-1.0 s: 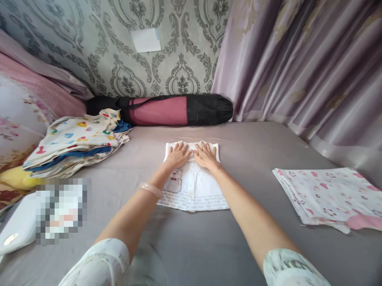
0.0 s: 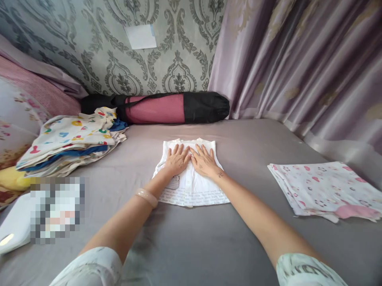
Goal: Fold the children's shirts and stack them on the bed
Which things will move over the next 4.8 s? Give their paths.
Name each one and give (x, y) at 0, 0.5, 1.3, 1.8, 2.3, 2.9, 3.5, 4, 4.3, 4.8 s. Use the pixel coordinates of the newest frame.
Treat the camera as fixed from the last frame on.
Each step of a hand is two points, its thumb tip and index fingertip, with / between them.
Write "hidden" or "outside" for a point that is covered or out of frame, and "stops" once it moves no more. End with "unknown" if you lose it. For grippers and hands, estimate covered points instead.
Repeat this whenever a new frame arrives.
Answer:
white children's shirt: (191, 174) (191, 174) (188, 176) (188, 175) (190, 161) (192, 148) (191, 151) (192, 153) stops
left hand: (190, 156)/(188, 147) (166, 166)/(159, 155) (156, 187)/(157, 171) (149, 195)/(158, 185) (156, 162)/(158, 163) (158, 140)/(161, 138) (163, 145)/(163, 144) (165, 147)/(164, 149) (165, 145)/(163, 144) (182, 147)/(184, 144)
right hand: (192, 158)/(190, 149) (220, 162)/(220, 156) (225, 189)/(220, 179) (226, 193)/(222, 189) (223, 164)/(222, 166) (223, 141)/(221, 139) (218, 145)/(219, 145) (217, 146)/(219, 146) (217, 144)/(218, 143) (196, 146)/(195, 142)

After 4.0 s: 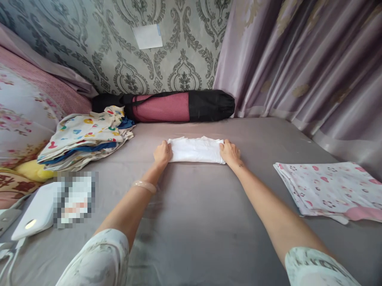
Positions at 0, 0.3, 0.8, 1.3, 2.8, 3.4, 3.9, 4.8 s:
left hand: (170, 145)/(170, 146) (171, 142)/(169, 142) (186, 144)/(189, 141) (184, 145)/(194, 140) (184, 146)/(180, 140) (171, 148)/(168, 142) (172, 148)/(168, 142) (179, 144)/(174, 138)
right hand: (221, 144)/(224, 144) (222, 142)/(223, 141) (201, 144)/(200, 139) (201, 144)/(196, 140) (199, 148)/(201, 140) (213, 148)/(215, 141) (212, 148)/(215, 141) (209, 144)/(214, 138)

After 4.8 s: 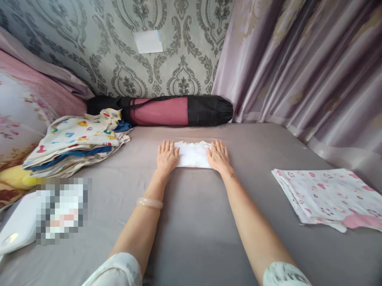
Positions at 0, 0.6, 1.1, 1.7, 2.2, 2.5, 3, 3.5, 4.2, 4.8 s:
left hand: (178, 149)/(172, 143) (180, 148)/(174, 141) (186, 152)/(181, 146) (195, 157)/(194, 148) (178, 149)/(180, 143) (178, 151)/(180, 146) (162, 145)/(164, 141) (155, 146)/(156, 146) (149, 144)/(149, 143) (168, 141)/(170, 143)
right hand: (208, 149)/(213, 143) (205, 149)/(208, 142) (200, 152)/(202, 146) (198, 155)/(197, 148) (187, 151)/(189, 144) (187, 153)/(189, 146) (180, 153)/(182, 146) (172, 153)/(174, 146) (160, 155)/(163, 147) (182, 150)/(184, 143)

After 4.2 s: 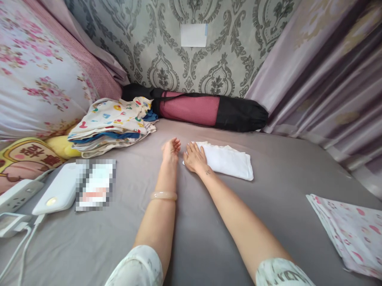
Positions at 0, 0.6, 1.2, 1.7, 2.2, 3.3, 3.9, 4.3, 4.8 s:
left hand: (175, 139)/(176, 139) (195, 140)/(197, 142) (199, 138)/(204, 142) (198, 142)/(201, 145) (196, 143)/(198, 145) (211, 155)/(211, 149) (204, 148)/(206, 148) (201, 142)/(201, 139) (198, 146)/(197, 144)
right hand: (184, 152)/(187, 145) (208, 152)/(209, 144) (221, 154)/(221, 147) (223, 157)/(222, 151) (231, 159)/(231, 153) (228, 157)/(228, 151) (238, 155)/(231, 150) (238, 156)/(235, 150) (242, 154)/(240, 151)

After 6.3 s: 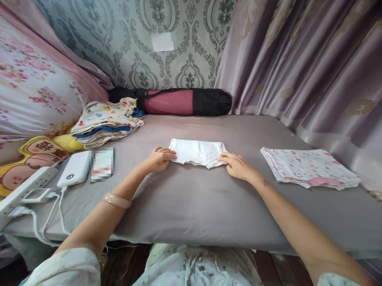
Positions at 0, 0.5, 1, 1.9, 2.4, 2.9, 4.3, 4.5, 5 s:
left hand: (165, 161)/(176, 159) (196, 149)/(197, 142) (198, 149)/(197, 143) (182, 146)/(181, 141) (183, 145)/(182, 137) (186, 148)/(184, 142) (199, 153)/(199, 146) (199, 153)/(198, 145) (182, 139)/(185, 138)
right hand: (230, 164)/(217, 161) (198, 151)/(197, 143) (201, 150)/(199, 143) (213, 149)/(215, 143) (213, 146)/(215, 139) (211, 149)/(212, 144) (203, 150)/(203, 144) unknown

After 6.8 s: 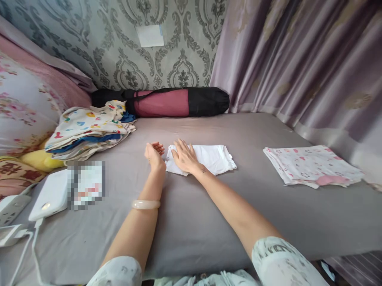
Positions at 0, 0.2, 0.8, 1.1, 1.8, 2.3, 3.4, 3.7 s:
white children's shirt: (201, 159) (201, 159) (201, 159) (201, 159) (199, 160) (200, 161) (294, 161) (312, 159)
left hand: (148, 142)/(158, 143) (156, 139)/(164, 142) (171, 145)/(170, 145) (168, 149)/(164, 151) (175, 156)/(166, 157) (176, 153)/(166, 154) (259, 153)/(252, 155) (277, 152)/(270, 154)
right hand: (174, 151)/(175, 142) (192, 154)/(193, 146) (209, 153)/(210, 148) (233, 150)/(232, 154) (222, 151)/(227, 156) (222, 157)/(224, 158) (323, 154)/(328, 156) (343, 151)/(347, 148)

